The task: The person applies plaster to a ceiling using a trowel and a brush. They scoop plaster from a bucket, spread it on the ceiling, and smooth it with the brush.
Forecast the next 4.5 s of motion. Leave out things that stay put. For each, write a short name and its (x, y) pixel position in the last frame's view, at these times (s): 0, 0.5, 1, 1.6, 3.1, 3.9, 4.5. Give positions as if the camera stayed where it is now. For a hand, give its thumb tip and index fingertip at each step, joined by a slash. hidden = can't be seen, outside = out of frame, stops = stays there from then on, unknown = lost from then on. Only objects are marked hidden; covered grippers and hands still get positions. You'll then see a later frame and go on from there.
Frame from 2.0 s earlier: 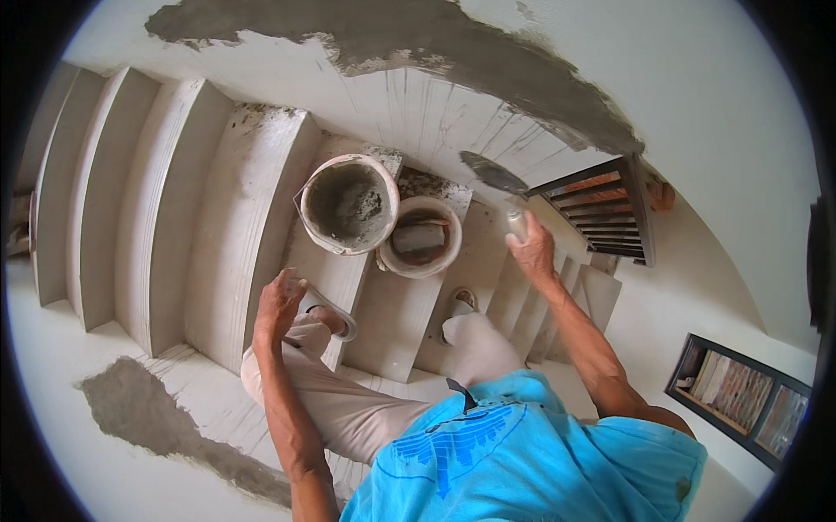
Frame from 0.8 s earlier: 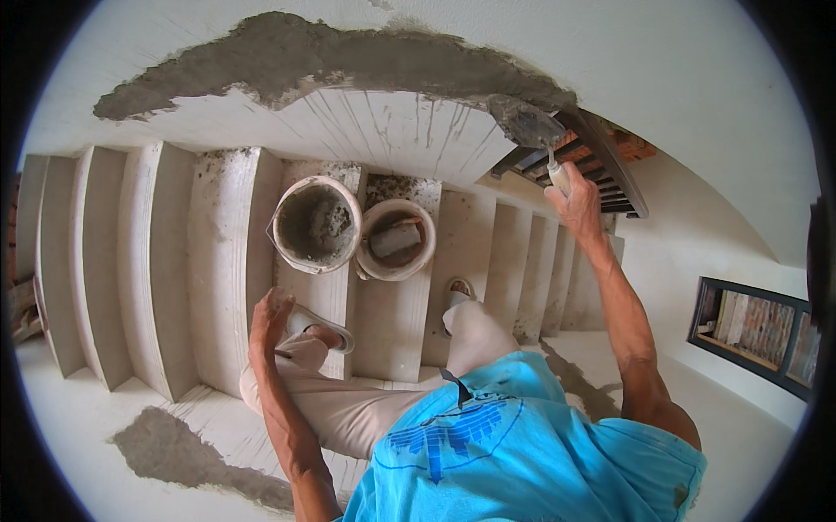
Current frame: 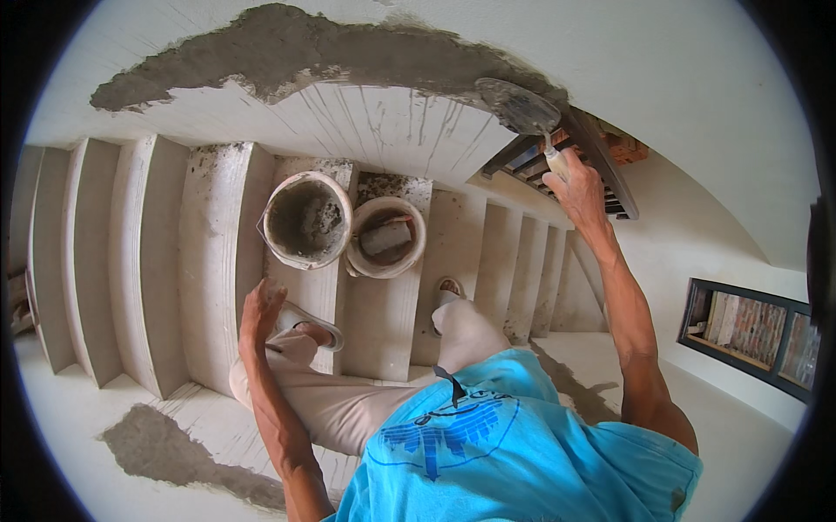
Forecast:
metal trowel with wooden handle: (532, 116) (535, 115) (530, 111) (529, 98) (512, 130) (517, 127) (503, 122)
right hand: (550, 175)/(562, 163) (547, 175)/(560, 162) (542, 170)/(555, 157) (537, 148)/(549, 137) (532, 185)/(543, 172) (534, 178)/(545, 168) (521, 176)/(534, 169)

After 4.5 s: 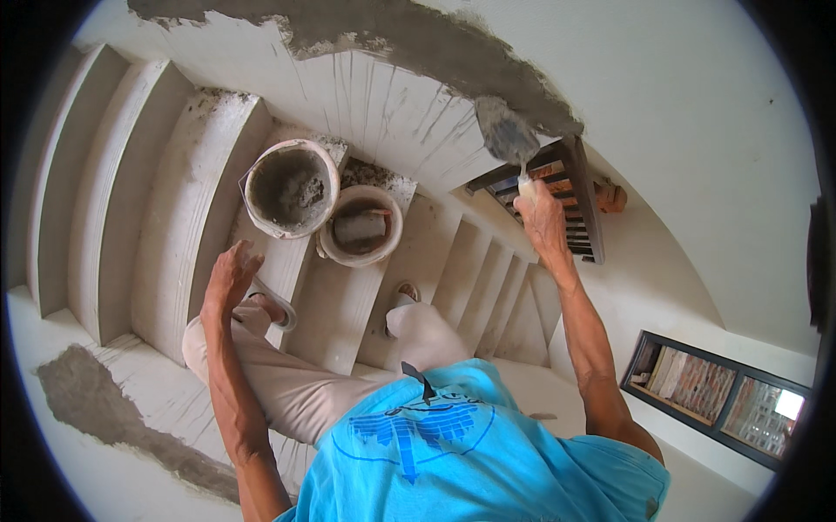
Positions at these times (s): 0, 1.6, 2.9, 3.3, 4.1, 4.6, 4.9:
metal trowel with wooden handle: (513, 142) (510, 145) (512, 146) (518, 149) (529, 146) (520, 154) (538, 128)
right hand: (517, 195)/(531, 192) (524, 192)/(534, 192) (534, 196)/(537, 201) (538, 200)/(540, 205) (542, 201)/(542, 207) (536, 205)/(540, 212) (541, 193)/(548, 197)

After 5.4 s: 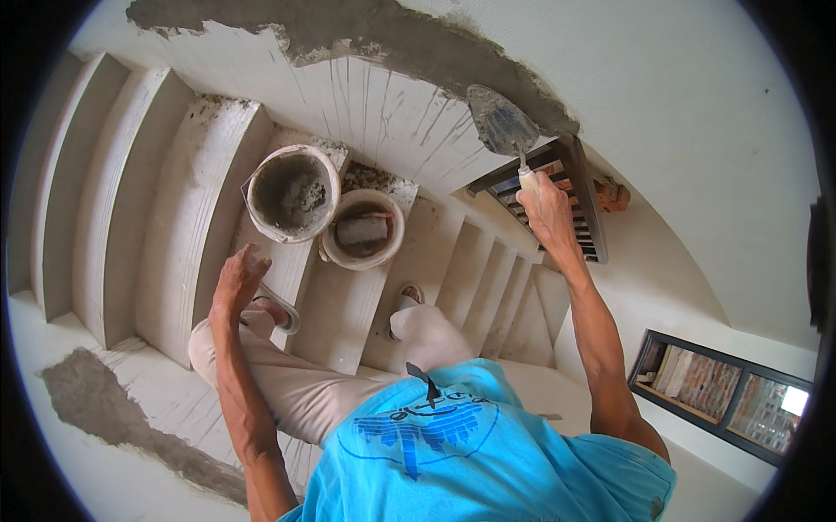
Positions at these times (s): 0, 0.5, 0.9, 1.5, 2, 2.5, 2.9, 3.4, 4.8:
metal trowel with wooden handle: (509, 132) (501, 137) (498, 150) (501, 124) (502, 114) (499, 112) (496, 138) (508, 149) (528, 172)
right hand: (522, 193)/(533, 191) (513, 193)/(525, 189) (513, 199)/(522, 208) (516, 186)/(522, 189) (514, 178)/(523, 181) (513, 176)/(521, 184) (514, 193)/(522, 201) (522, 202)/(533, 207) (540, 216)/(551, 214)

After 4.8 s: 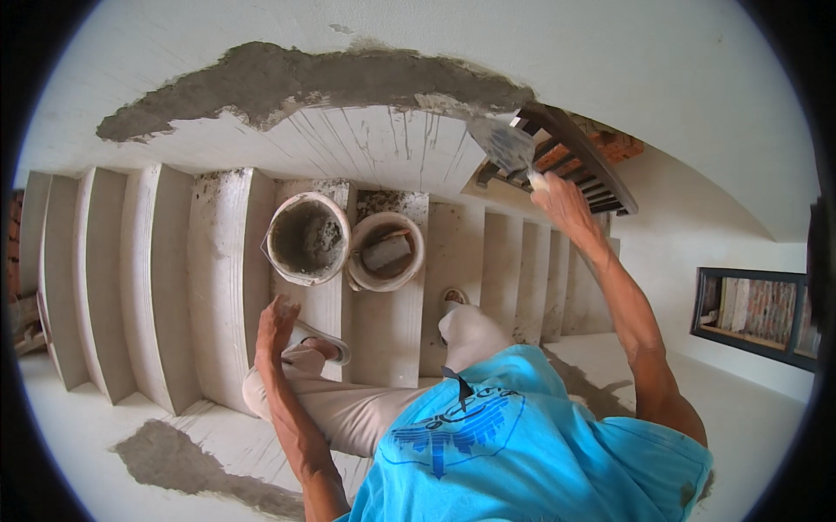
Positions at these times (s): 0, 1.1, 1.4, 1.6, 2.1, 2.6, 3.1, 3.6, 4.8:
metal trowel with wooden handle: (511, 153) (480, 147) (467, 165) (443, 184) (397, 218) (334, 235) (331, 241) (314, 263) (263, 272)
left hand: (297, 307)/(288, 299) (301, 306)/(292, 296) (302, 310)/(292, 300) (315, 311)/(303, 300) (330, 344)/(318, 332) (327, 346)/(314, 336) (332, 349)/(318, 341) (352, 308)/(350, 305) (280, 291)/(290, 296)
right hand: (536, 193)/(548, 187) (511, 180)/(528, 174) (501, 207)/(510, 207) (478, 236)/(483, 224) (429, 274)/(432, 249) (375, 259)/(374, 248) (371, 266)/(371, 253) (366, 305)/(355, 279) (409, 252)/(405, 238)

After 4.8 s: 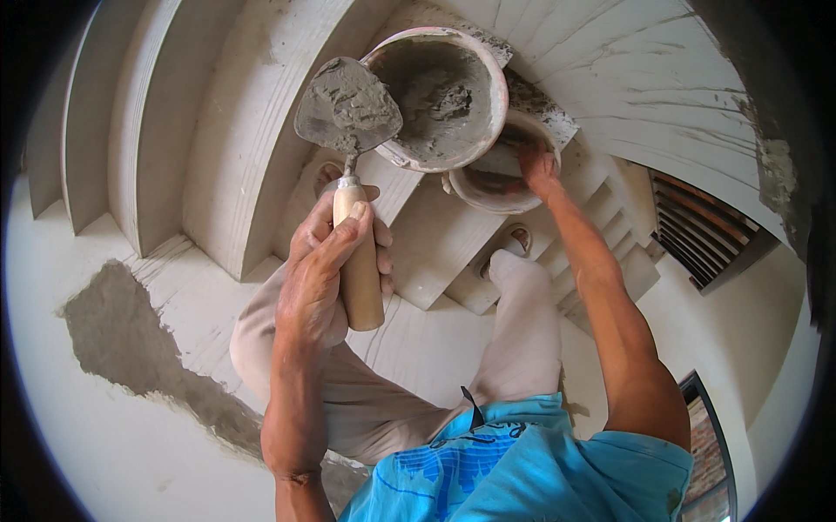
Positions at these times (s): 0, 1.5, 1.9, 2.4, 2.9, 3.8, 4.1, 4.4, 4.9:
metal trowel with wooden handle: (349, 137) (409, 114) (405, 124) (397, 128) (403, 131) (392, 126) (396, 126) (415, 118) (395, 133)
small brush with pale handle: hidden (441, 140) (430, 114) (433, 94) (417, 109) (479, 98) (457, 127) (429, 142) (485, 96)
left hand: (373, 202)/(379, 200) (418, 180)/(408, 179) (405, 186)/(392, 185) (389, 189)/(376, 187) (395, 189)/(381, 183) (394, 189)/(372, 180) (393, 190)/(367, 178) (401, 192)/(382, 177) (386, 200)/(367, 179)
right hand: (521, 170)/(526, 152) (507, 184)/(485, 148) (481, 146)/(463, 119) (477, 114)/(463, 98) (474, 140)/(455, 113) (518, 136)/(501, 103) (522, 172)/(495, 135) (491, 179)/(461, 145) (526, 127)/(508, 101)

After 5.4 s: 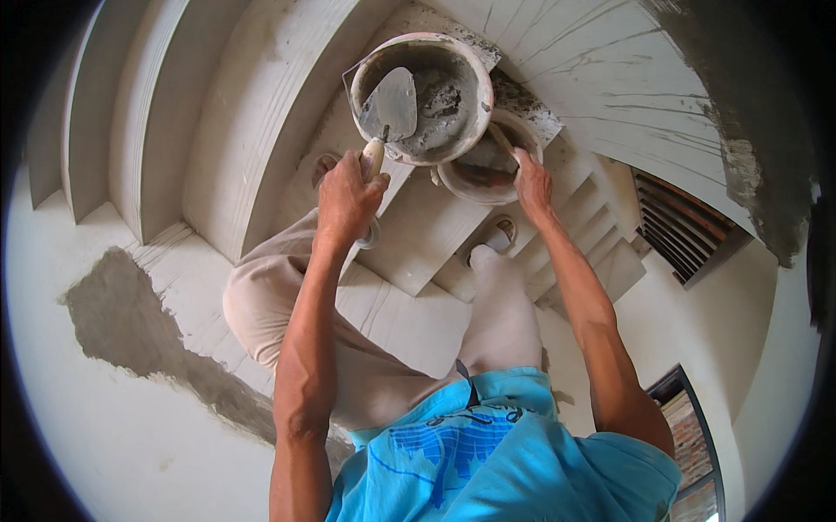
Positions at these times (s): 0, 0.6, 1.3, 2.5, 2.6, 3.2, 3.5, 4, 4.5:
metal trowel with wooden handle: (388, 117) (390, 130) (407, 131) (381, 122) (380, 122) (383, 120) (388, 123) (379, 121) (386, 130)
small brush with pale handle: (503, 140) (498, 146) (488, 159) (428, 111) (424, 117) (440, 103) (446, 97) (530, 159) hidden
left hand: (382, 176)/(361, 169) (380, 196)/(360, 188) (392, 181)/(374, 179) (370, 173)/(358, 163) (371, 174)/(358, 162) (371, 172)/(358, 162) (367, 177)/(357, 167) (369, 172)/(349, 160) (373, 191)/(353, 176)
right hand: (524, 164)/(518, 149) (501, 143)/(500, 139) (532, 202)/(520, 173) (470, 143)/(456, 117) (469, 148)/(455, 122) (479, 134)/(466, 110) (475, 121)/(467, 100) (553, 181)/(549, 166) (504, 147)/(504, 141)

